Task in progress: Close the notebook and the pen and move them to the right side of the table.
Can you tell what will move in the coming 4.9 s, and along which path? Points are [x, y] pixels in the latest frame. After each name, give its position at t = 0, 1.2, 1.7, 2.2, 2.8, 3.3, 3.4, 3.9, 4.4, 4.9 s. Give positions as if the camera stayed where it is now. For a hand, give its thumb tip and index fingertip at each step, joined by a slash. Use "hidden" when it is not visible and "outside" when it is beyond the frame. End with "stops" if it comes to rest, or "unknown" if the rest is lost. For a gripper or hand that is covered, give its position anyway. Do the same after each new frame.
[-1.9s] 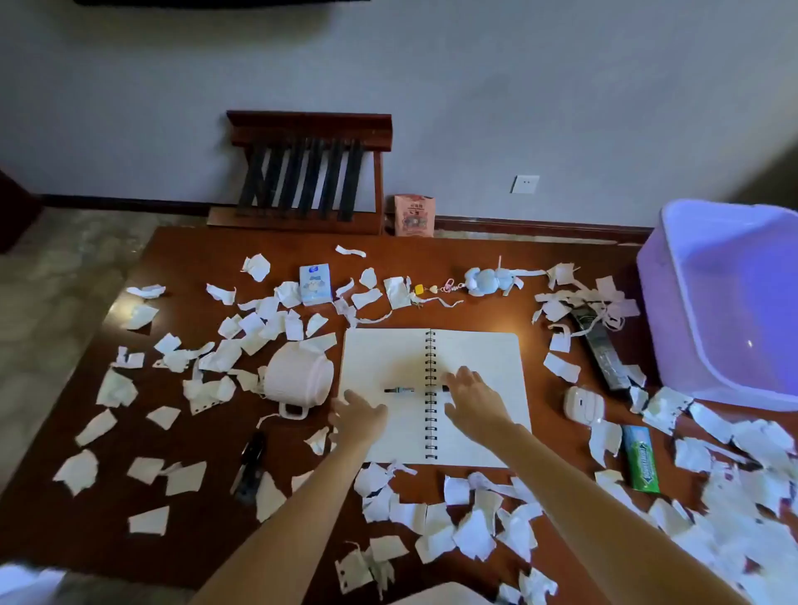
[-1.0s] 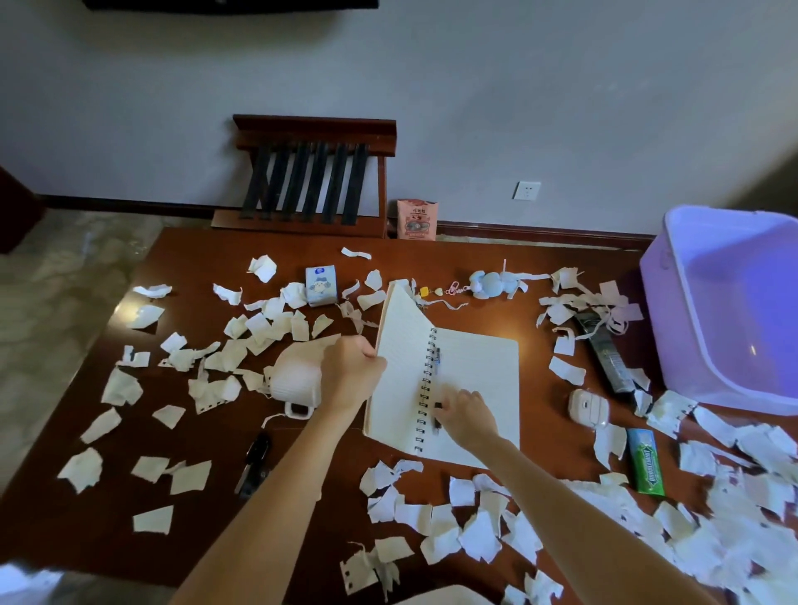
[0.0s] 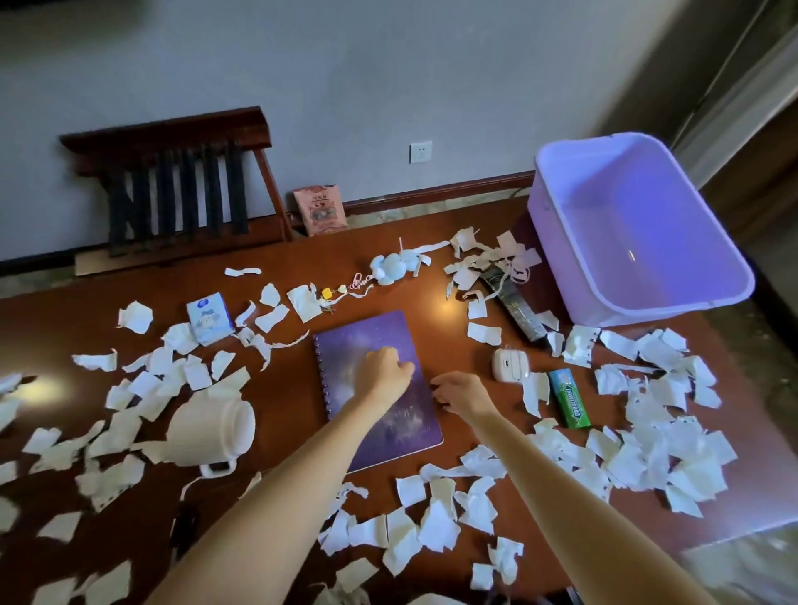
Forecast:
purple spiral notebook: [378, 390] [379, 397] [530, 427] [733, 446] outside [756, 390] [747, 392] [675, 403] [670, 401] [723, 409]
left hand: [401, 361]/[394, 372] [368, 411]/[367, 392] [502, 441]/[498, 414] [702, 457]/[682, 436] [729, 380]/[716, 370] [702, 392]/[684, 342] [694, 393]/[675, 345] [634, 407]/[617, 359] [635, 408]/[620, 358] [640, 384]/[621, 362]
right hand: [442, 387]/[430, 387] [423, 387]/[421, 392] [579, 415]/[588, 425] [791, 440]/outside outside outside [794, 382]/outside [730, 392]/[722, 395] [737, 394]/[717, 372] [754, 384]/[745, 362]

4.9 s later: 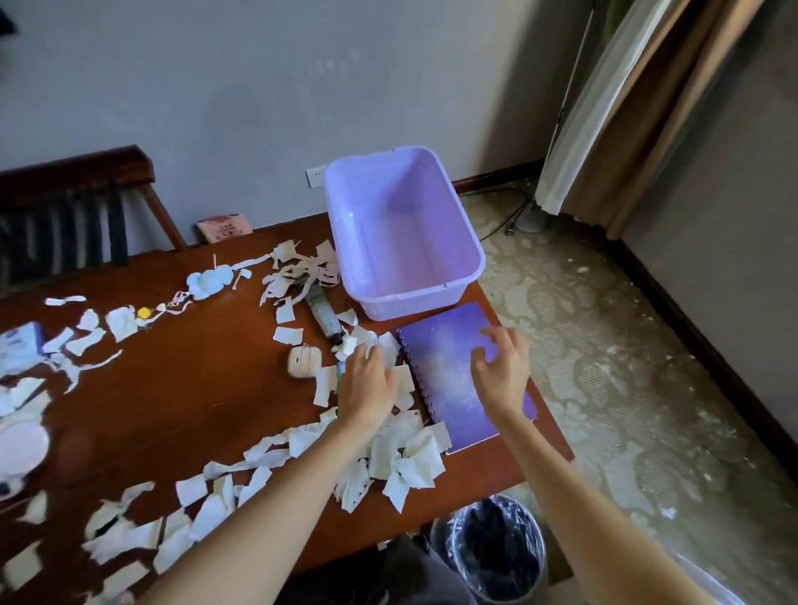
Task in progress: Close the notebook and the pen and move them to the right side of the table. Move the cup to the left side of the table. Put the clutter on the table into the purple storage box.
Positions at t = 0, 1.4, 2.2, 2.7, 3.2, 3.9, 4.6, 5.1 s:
pale pink ribbed mug: [17, 449] [4, 452] outside outside outside outside outside outside
left hand: [385, 362]/[381, 346] outside outside outside outside outside outside outside
right hand: [484, 351]/[481, 333] outside outside outside outside outside outside outside

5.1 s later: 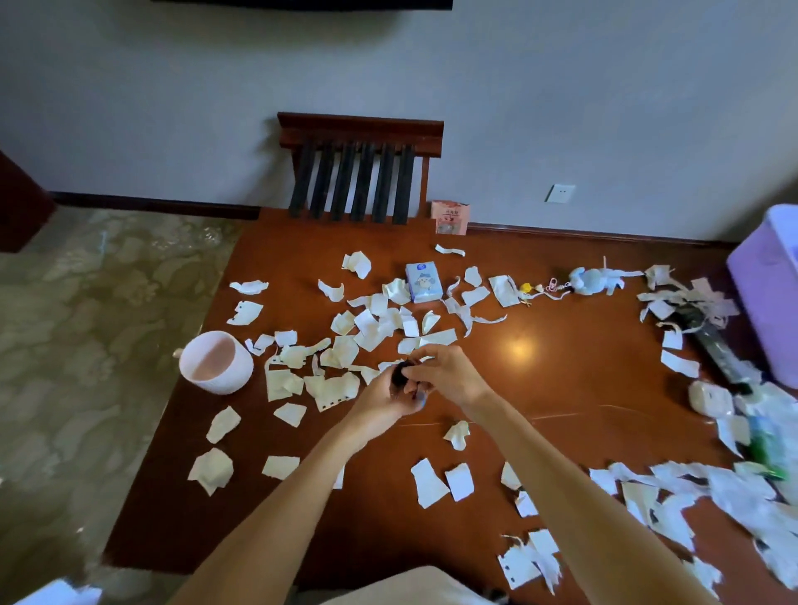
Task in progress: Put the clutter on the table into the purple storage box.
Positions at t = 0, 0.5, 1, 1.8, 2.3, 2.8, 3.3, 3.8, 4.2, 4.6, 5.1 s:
black key fob with tag: [407, 378] [382, 303] [363, 294] [579, 385] [688, 334] outside outside [795, 368] outside outside outside
blue and white tissue pack: [424, 282] [423, 280] [429, 272] [643, 381] [781, 338] outside outside outside outside outside outside
left hand: [427, 396]/[423, 375] [391, 307]/[395, 300] [379, 284]/[381, 294] [585, 364]/[590, 375] [699, 322]/[687, 320] outside outside outside/[784, 324] outside/[794, 329] outside outside
right hand: [405, 369]/[402, 368] [426, 278]/[437, 268] [416, 282]/[444, 261] [640, 407]/[666, 399] [777, 370]/outside outside outside outside outside outside outside

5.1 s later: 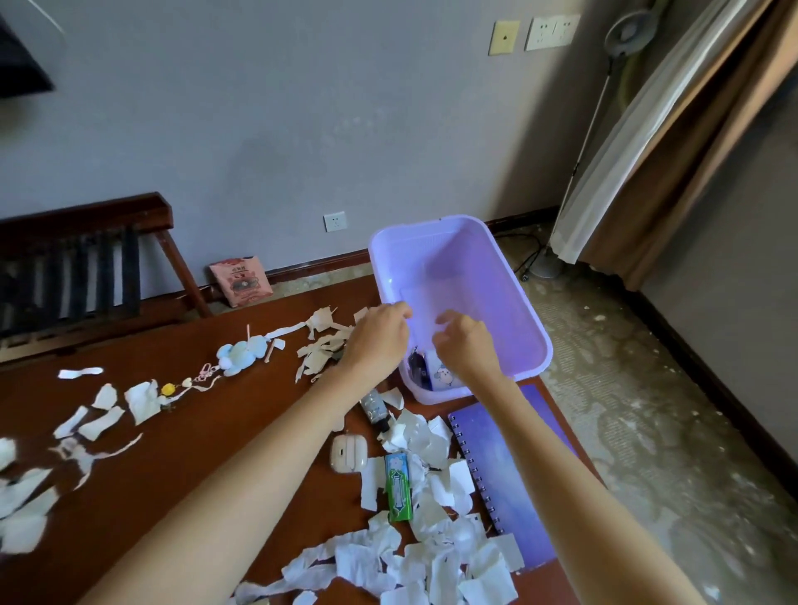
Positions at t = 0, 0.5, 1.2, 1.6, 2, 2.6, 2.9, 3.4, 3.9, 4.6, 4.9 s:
green mint tin: [399, 486] [391, 481] [388, 436] [406, 348] [488, 324] [491, 325] [496, 347] [493, 358] stops
pale pink earbud case: [349, 453] [349, 453] [344, 457] [348, 363] [447, 317] [481, 356] [480, 366] [474, 367] stops
dark green tube with black cap: [373, 405] [373, 405] [373, 405] [373, 405] [373, 405] [373, 405] [373, 405] [373, 405] [373, 405] [373, 405] [354, 377]
left hand: [396, 312]/[406, 305] [320, 455]/[316, 444] [345, 443]/[334, 437] [353, 351]/[337, 333] [449, 311]/[441, 302] [475, 345]/[476, 352] [480, 357]/[476, 359] [454, 356]/[460, 353] [441, 356]/[455, 345] [293, 372]/[311, 367] [264, 423]/[275, 418]
right hand: [445, 331]/[439, 318] [390, 474]/[402, 447] [369, 440]/[396, 419] [390, 354]/[416, 329] [478, 327]/[491, 298] [497, 319]/[491, 308] [493, 336]/[490, 328] [492, 339]/[485, 333] [493, 349]/[490, 336] [342, 368]/[333, 351] [364, 403]/[371, 372]

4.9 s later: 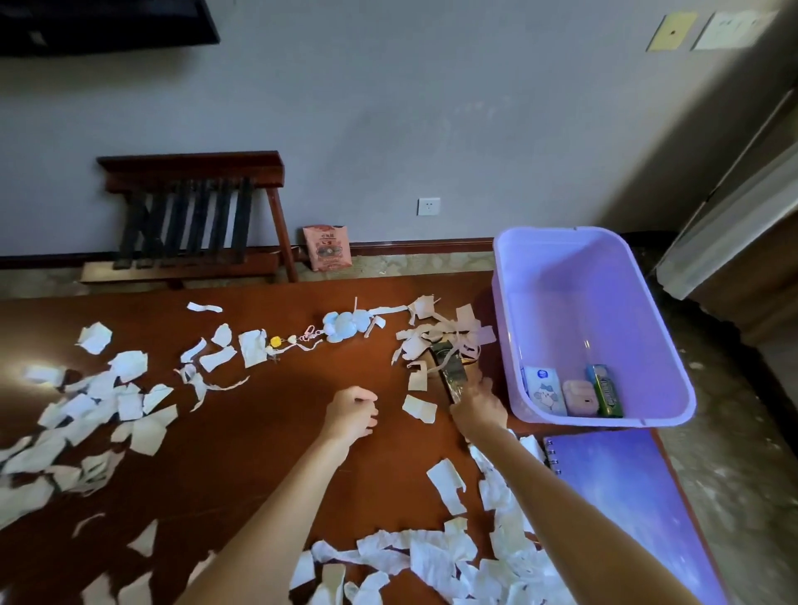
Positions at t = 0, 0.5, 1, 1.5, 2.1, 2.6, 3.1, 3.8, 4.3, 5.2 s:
dark green tube with black cap: [453, 374] [416, 399] [402, 361] [421, 319] [582, 303] [578, 324] [564, 331] stops
light blue plush keychain: [345, 324] [345, 324] [350, 325] [360, 276] [543, 271] [595, 279] [572, 281] [561, 335] [550, 348] [553, 346]
left hand: [365, 398]/[373, 395] [326, 356]/[318, 333] [335, 338]/[331, 319] [358, 287]/[348, 289] [523, 235]/[532, 235] [560, 257]/[571, 264] [556, 264]/[567, 270] [538, 298]/[549, 299] [524, 314]/[523, 321] [527, 329]/[514, 316]
right hand: [461, 404]/[471, 374] [410, 413]/[420, 418] [391, 378]/[409, 380] [410, 337]/[420, 327] [570, 323]/[590, 328] [581, 338]/[583, 341] [571, 340]/[589, 327] [559, 322]/[567, 317] [554, 324]/[552, 326] [582, 342]/[569, 320]

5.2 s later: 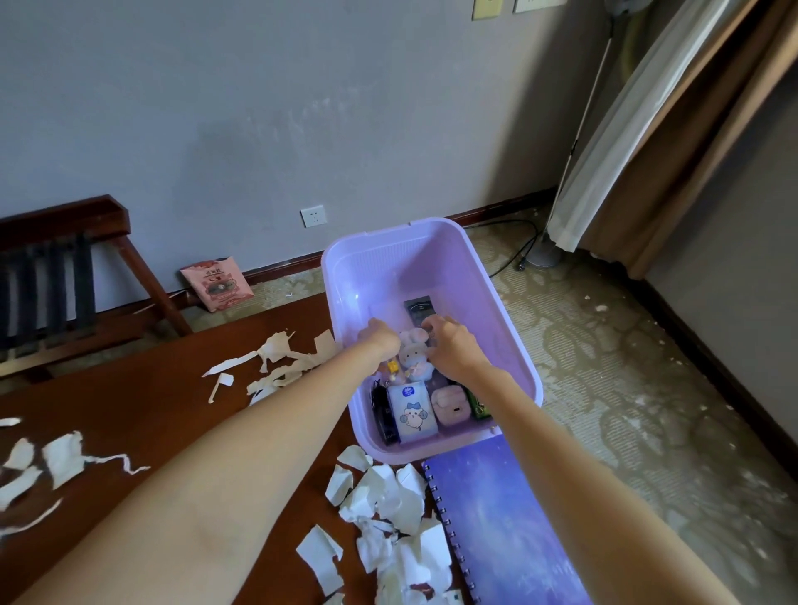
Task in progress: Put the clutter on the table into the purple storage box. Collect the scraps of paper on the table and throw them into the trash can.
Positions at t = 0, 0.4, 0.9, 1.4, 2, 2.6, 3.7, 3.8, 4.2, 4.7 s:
light blue plush keychain: [414, 357] [401, 378] [401, 378] [401, 378] hidden hidden hidden hidden hidden hidden
bunch of white paper scraps: hidden hidden hidden [261, 472] [261, 472] [240, 523] outside outside outside outside
left hand: [385, 344]/[375, 331] [324, 332]/[344, 315] outside outside outside outside outside outside outside outside
right hand: [439, 346]/[426, 323] [392, 340]/[382, 313] outside outside outside outside outside outside outside outside

